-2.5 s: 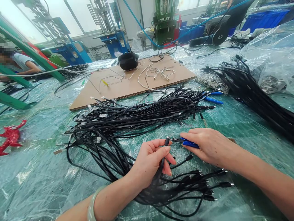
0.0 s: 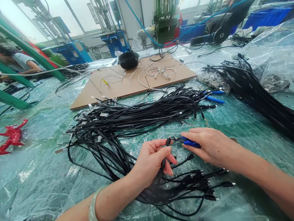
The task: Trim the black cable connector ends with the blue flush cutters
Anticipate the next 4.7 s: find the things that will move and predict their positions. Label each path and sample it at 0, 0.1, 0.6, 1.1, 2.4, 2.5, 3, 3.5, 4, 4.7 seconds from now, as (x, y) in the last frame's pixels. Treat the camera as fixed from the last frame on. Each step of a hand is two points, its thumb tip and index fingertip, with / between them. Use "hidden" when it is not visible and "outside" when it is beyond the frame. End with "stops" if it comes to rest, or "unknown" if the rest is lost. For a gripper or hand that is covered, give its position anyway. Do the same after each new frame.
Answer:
left hand: (174, 146)/(176, 147) (174, 146)/(176, 147) (174, 146)/(176, 148) (174, 145)/(178, 147) (175, 146)/(179, 147) (175, 147)/(179, 147) (174, 147)/(178, 152) (174, 147)/(177, 153) (174, 147)/(179, 150) (171, 143)/(176, 144)
right hand: (185, 144)/(181, 139) (185, 143)/(182, 138) (186, 143)/(182, 137) (186, 144)/(182, 140) (187, 143)/(183, 138) (187, 143)/(183, 137) (185, 143)/(184, 139) (185, 144)/(181, 139) (184, 146)/(181, 145) (185, 140)/(182, 136)

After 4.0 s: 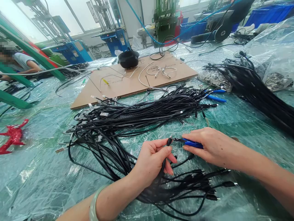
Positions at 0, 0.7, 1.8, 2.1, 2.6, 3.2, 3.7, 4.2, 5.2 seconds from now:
blue flush cutters: (188, 142) (188, 137) (186, 139) (186, 139) (187, 138) stops
left hand: (175, 146)/(179, 149) (172, 142)/(176, 143) (173, 143)/(175, 143) (175, 144)/(176, 145) (173, 142)/(176, 142) stops
right hand: (185, 145)/(182, 144) (186, 140)/(182, 135) (186, 140)/(183, 135) (186, 141)/(183, 137) (185, 140)/(183, 135) (185, 139)/(181, 135) (183, 140)/(180, 137) (186, 139)/(182, 134) (186, 138)/(183, 133)

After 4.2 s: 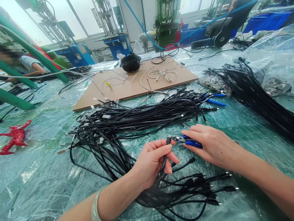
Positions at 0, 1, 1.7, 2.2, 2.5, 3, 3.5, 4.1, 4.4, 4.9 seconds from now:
left hand: (173, 144)/(177, 144) (173, 144)/(177, 145) (173, 142)/(170, 150) stops

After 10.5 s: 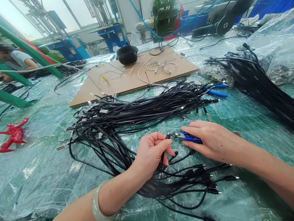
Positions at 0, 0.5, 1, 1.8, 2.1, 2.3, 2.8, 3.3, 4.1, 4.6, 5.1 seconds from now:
blue flush cutters: (187, 137) (186, 137) (187, 137) (187, 137) (187, 137) (186, 138) (187, 137) (185, 137) (184, 136) (186, 132) (186, 130)
left hand: (174, 138)/(169, 142) (174, 138)/(168, 142) (174, 139)/(168, 142) (174, 140)/(168, 143) (174, 140)/(168, 142) (174, 139)/(169, 143) (174, 140)/(169, 142) (174, 139)/(169, 143) (173, 136)/(169, 141) (173, 135)/(171, 143) (168, 132)/(174, 138)
right hand: (185, 141)/(182, 135) (184, 141)/(181, 136) (184, 141)/(182, 134) (184, 140)/(181, 135) (183, 141)/(182, 135) (183, 141)/(182, 134) (184, 140)/(182, 136) (184, 140)/(183, 135) (183, 139)/(181, 134) (184, 136)/(181, 131) (185, 134)/(181, 128)

